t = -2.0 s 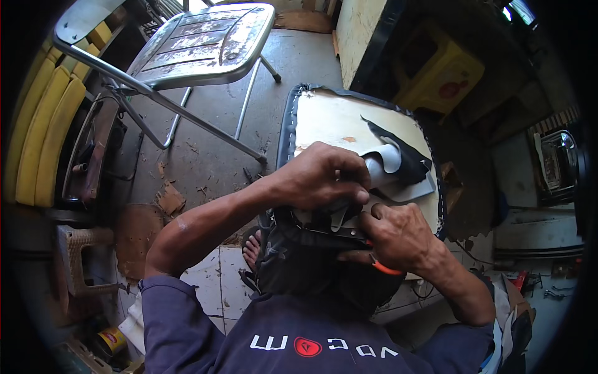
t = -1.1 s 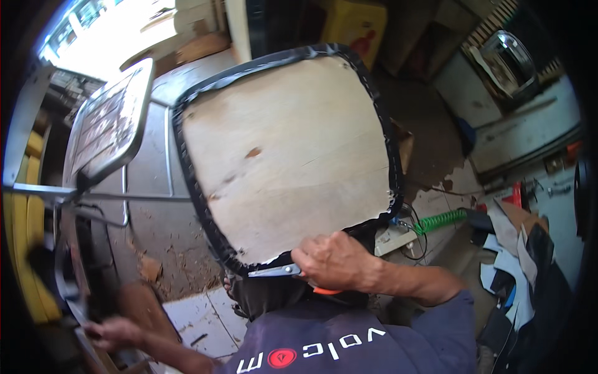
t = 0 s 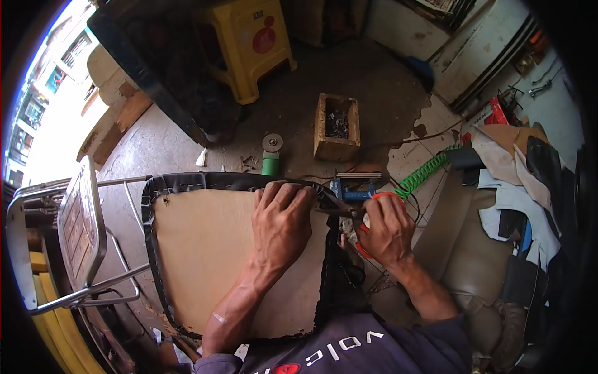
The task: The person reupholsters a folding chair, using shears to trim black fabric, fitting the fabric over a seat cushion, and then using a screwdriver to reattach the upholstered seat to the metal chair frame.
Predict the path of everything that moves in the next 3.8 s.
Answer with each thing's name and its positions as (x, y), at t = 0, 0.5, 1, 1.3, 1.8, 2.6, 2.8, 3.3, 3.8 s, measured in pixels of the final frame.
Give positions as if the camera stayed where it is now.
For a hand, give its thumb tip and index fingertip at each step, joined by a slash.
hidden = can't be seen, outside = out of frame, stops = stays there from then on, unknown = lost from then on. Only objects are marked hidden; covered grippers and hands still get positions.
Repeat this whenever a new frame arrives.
black upholstered seat cushion with plywood base: (238, 254) (250, 246) (246, 244) (246, 245) (247, 251) (100, 197) (102, 196) (101, 208) (93, 224)
orange-handled shears: (358, 214) (348, 180) (339, 190) (327, 190) (377, 233) hidden hidden hidden hidden
left hand: (304, 203)/(311, 193) (314, 204)/(320, 192) (317, 207)/(320, 190) (327, 236)/(339, 221) (166, 280)/(154, 267) (120, 260)/(95, 247) (117, 256)/(93, 246) (111, 266)/(91, 255) (95, 272)/(84, 267)
right hand: (359, 219)/(371, 212) (341, 179)/(350, 178) (342, 178)/(349, 177) (330, 173)/(342, 177) (374, 232)/(378, 205) (234, 235)/(227, 204) (236, 235)/(234, 209) (95, 191)/(111, 169) (89, 215)/(102, 195)

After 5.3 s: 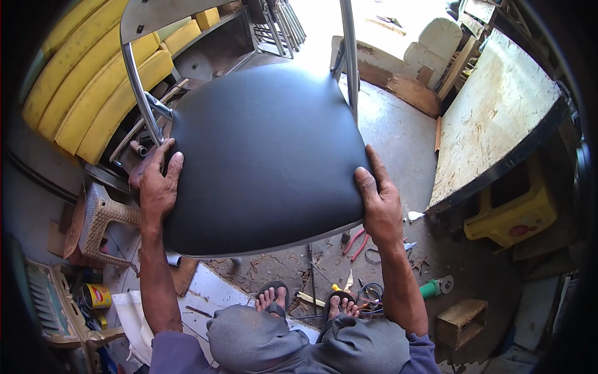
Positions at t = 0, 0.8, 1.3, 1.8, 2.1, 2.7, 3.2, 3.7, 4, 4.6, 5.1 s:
black upholstered seat cushion with plywood base: (266, 164) (279, 165) (290, 159) (254, 156) (256, 151) (256, 161) (252, 149) (278, 161) (269, 166) (292, 173) (215, 168)
metal folding chair frame: (157, 110) (182, 92) (159, 110) stops
left hand: (180, 154)/(172, 143) (295, 65)/(287, 62) (287, 62)/(280, 64) (280, 69)/(273, 69) (328, 89)/(317, 76) (347, 110)/(347, 99) (340, 109)/(343, 100) (340, 105)/(340, 97) (339, 90)/(338, 82) (220, 33)/(221, 48) (126, 260)/(139, 237)
right hand: (362, 168)/(368, 150) (356, 181)/(366, 157) (350, 188)/(362, 157) (287, 191)/(295, 131) (309, 215)/(316, 173) (337, 228)/(335, 206) (327, 232)/(321, 206) (371, 177)/(379, 168) (254, 265)/(257, 219) (322, 277)/(321, 251) (409, 250)/(398, 233)

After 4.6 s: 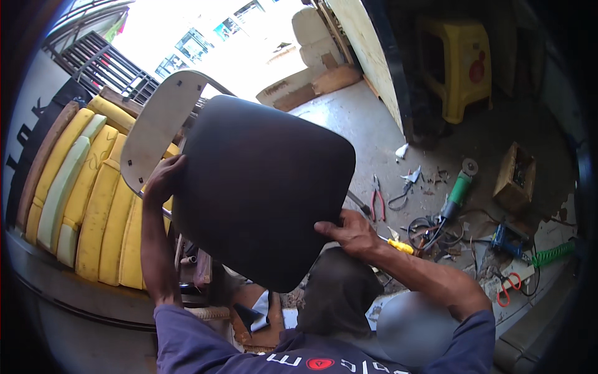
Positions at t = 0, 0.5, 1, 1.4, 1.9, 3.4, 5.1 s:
black upholstered seat cushion with plywood base: (262, 187) (230, 218) (262, 209) (262, 195) (257, 164) (225, 96) (247, 123)
metal folding chair frame: (163, 131) (163, 131) (163, 131) (163, 131) (266, 175) (234, 148) (273, 162)
left hand: (183, 154)/(190, 161) (207, 304)/(210, 284) (246, 267)/(255, 250) (271, 263)/(254, 246) (233, 213)/(239, 174) (199, 134)/(205, 103) (239, 153)/(246, 143)
right hand: (313, 221)/(316, 216) (329, 162)/(327, 162) (369, 173)/(366, 168) (415, 263)/(416, 263) (391, 266)/(393, 256) (332, 152)/(331, 168) (410, 167)/(405, 159)

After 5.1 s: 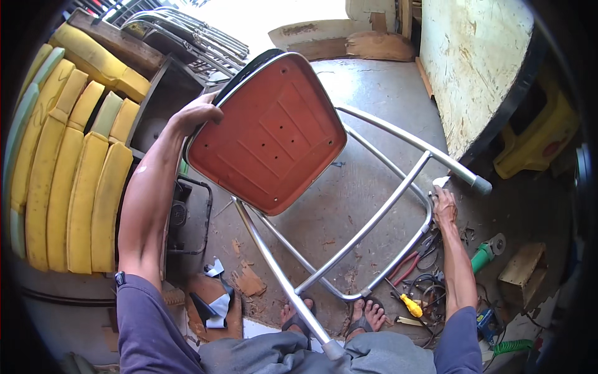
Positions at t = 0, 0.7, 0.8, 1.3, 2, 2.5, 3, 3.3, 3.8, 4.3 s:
black upholstered seat cushion with plywood base: (245, 71) (258, 63) (253, 64) hidden hidden hidden hidden hidden hidden hidden
metal folding chair frame: (269, 136) (278, 129) (279, 130) (280, 129) (271, 135) (274, 133) (280, 127) stops
small metal screw: hidden (404, 193) (403, 193) (403, 195) (383, 189) (371, 186) (381, 189) (386, 188) (384, 191) (383, 192)
left hand: (220, 119)/(236, 100) (239, 69)/(239, 85) (238, 72)/(239, 88) (235, 79)/(238, 92) (240, 83)/(246, 94) (241, 84)/(248, 93) (240, 83)/(247, 91) (241, 82)/(249, 88) (241, 83)/(249, 88) (245, 81)/(252, 84)
right hand: (437, 199)/(436, 187) (406, 194)/(403, 191) (404, 193)/(402, 191) (407, 194)/(403, 192) (393, 191)/(389, 194) (376, 186)/(369, 187) (390, 190)/(381, 189) stops

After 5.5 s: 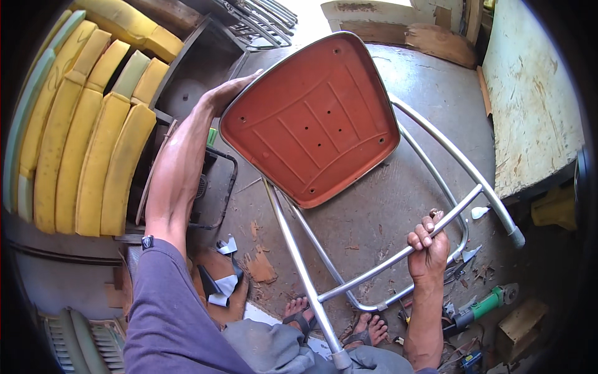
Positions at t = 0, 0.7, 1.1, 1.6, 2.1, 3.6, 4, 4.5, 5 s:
metal folding chair frame: (311, 122) (304, 129) (304, 130) (305, 129) (303, 130) (306, 135) (305, 133) (309, 133) (310, 132)
left hand: (263, 75)/(275, 81) (232, 87)/(256, 96) (236, 90)/(253, 96) (240, 91)/(251, 94) (241, 92)/(254, 96) (253, 84)/(261, 109) (254, 83)/(262, 109) (256, 83)/(264, 107) (257, 84)/(266, 104)
right hand: (442, 213)/(436, 215) (444, 211)/(439, 213) (445, 211)/(439, 213) (446, 212)/(442, 214) (447, 211)/(444, 213) (261, 117)/(266, 110) stops

